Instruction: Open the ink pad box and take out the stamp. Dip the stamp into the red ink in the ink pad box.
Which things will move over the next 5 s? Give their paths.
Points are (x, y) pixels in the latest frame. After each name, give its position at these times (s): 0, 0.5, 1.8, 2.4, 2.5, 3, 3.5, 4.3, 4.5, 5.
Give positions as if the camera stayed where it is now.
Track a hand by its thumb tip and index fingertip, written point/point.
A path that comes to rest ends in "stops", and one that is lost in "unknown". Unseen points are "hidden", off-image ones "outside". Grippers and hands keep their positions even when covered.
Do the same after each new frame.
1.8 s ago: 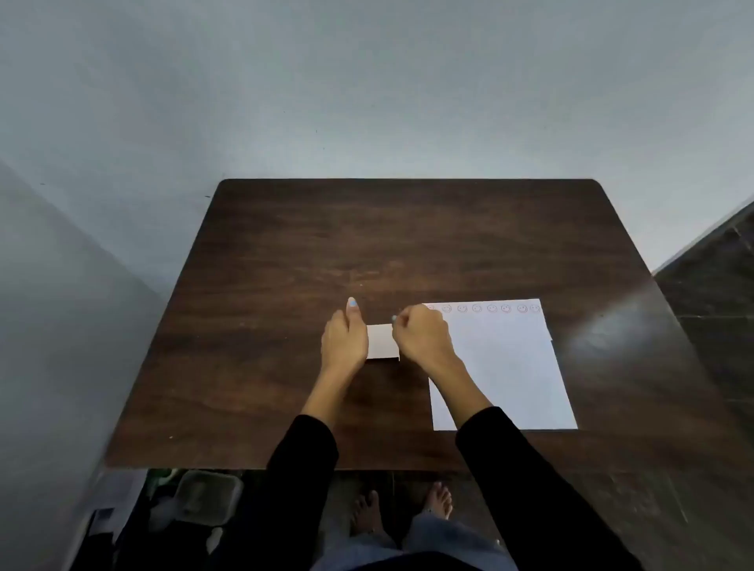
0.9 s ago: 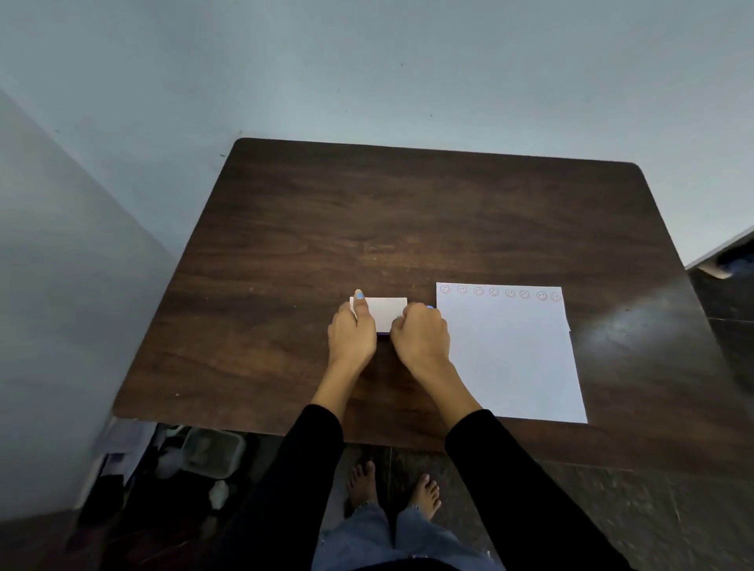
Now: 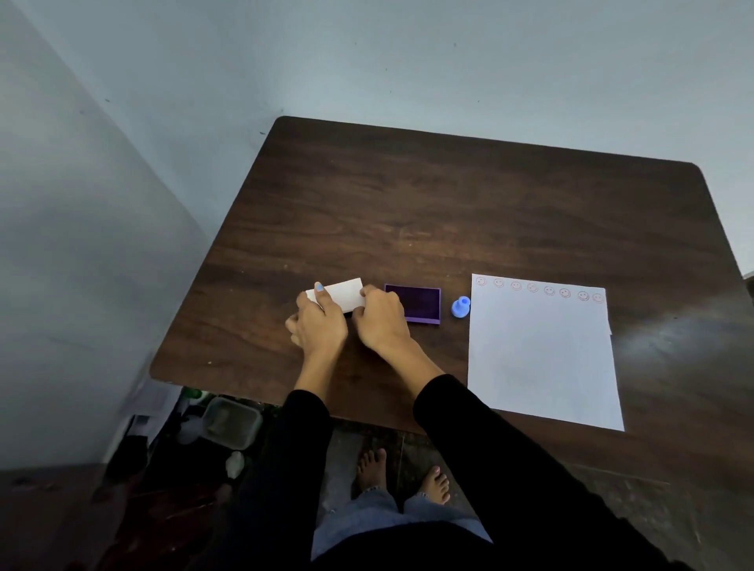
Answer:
small blue stamp: (462, 305) (462, 305) (469, 283) (485, 271) (489, 266) (494, 266) (460, 275) (413, 302) stops
round blue stamp cap: (459, 312) hidden (463, 293) (465, 311) (466, 321) (462, 329) stops
left hand: (314, 286)/(307, 295) (423, 296)/(402, 267) (464, 291)/(457, 287) (467, 315)/(457, 302) (465, 325)/(457, 309) (443, 328)/(382, 279) (422, 323)/(372, 283) stops
right hand: (361, 307)/(365, 293) (456, 282)/(475, 268) (457, 276)/(466, 280) (486, 268)/(487, 260) (493, 263)/(491, 258) (495, 260)/(484, 259) (459, 274)/(458, 267) (408, 301)/(412, 292) stops

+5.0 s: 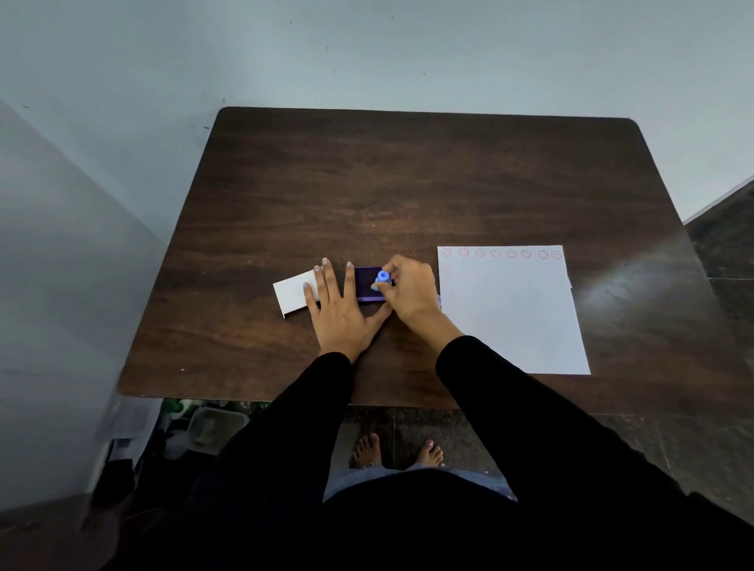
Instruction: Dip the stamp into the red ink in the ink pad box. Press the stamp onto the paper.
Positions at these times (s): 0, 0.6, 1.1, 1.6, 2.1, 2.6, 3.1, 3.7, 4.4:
small blue stamp: (383, 279) (384, 278) (482, 248) (484, 254) (478, 258) (453, 264) (450, 264) (450, 264) (456, 260)
left hand: (389, 301)/(345, 265) (392, 302)/(347, 264) (438, 331)/(429, 295) (456, 285)/(438, 225) (448, 303)/(446, 243) stops
right hand: (375, 282)/(384, 274) (376, 281)/(385, 274) (481, 244)/(482, 249) (490, 246)/(490, 250) (484, 252)/(486, 253) (447, 266)/(462, 256) (443, 266)/(455, 257) (441, 262)/(452, 262) (447, 256)/(457, 258)

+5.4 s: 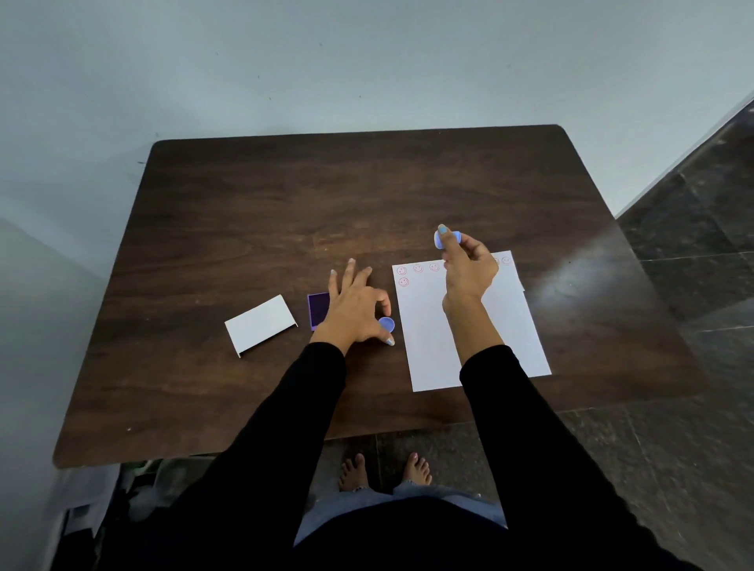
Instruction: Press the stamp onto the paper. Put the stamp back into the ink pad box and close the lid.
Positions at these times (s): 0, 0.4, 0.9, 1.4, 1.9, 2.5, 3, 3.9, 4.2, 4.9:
white ink pad lid: (260, 324) (260, 324) (260, 324) (260, 324) (260, 324) (260, 324) (260, 324) (271, 306) (327, 295) (338, 305)
small blue stamp: (447, 239) (438, 251) (364, 266) (360, 267) (360, 273) (372, 273) (382, 300) stops
round blue stamp cap: (385, 325) (380, 278) (354, 274) (351, 274) (351, 281) (366, 283) (378, 306) (386, 306) stops
left hand: (392, 337)/(388, 314) (387, 288)/(384, 270) (361, 281)/(350, 263) (358, 285)/(348, 268) (357, 287)/(340, 266) (350, 296)/(328, 254) (295, 290)/(285, 269) (235, 326)/(224, 319) (292, 306)/(282, 298) (317, 326)/(296, 305)
right hand: (442, 225)/(451, 233) (438, 241)/(433, 252) (359, 266)/(367, 253) (357, 269)/(364, 255) (354, 277)/(360, 264) (368, 277)/(371, 261) (374, 308)/(378, 293) (302, 327)/(301, 288) (350, 324)/(358, 286) (357, 323)/(366, 299)

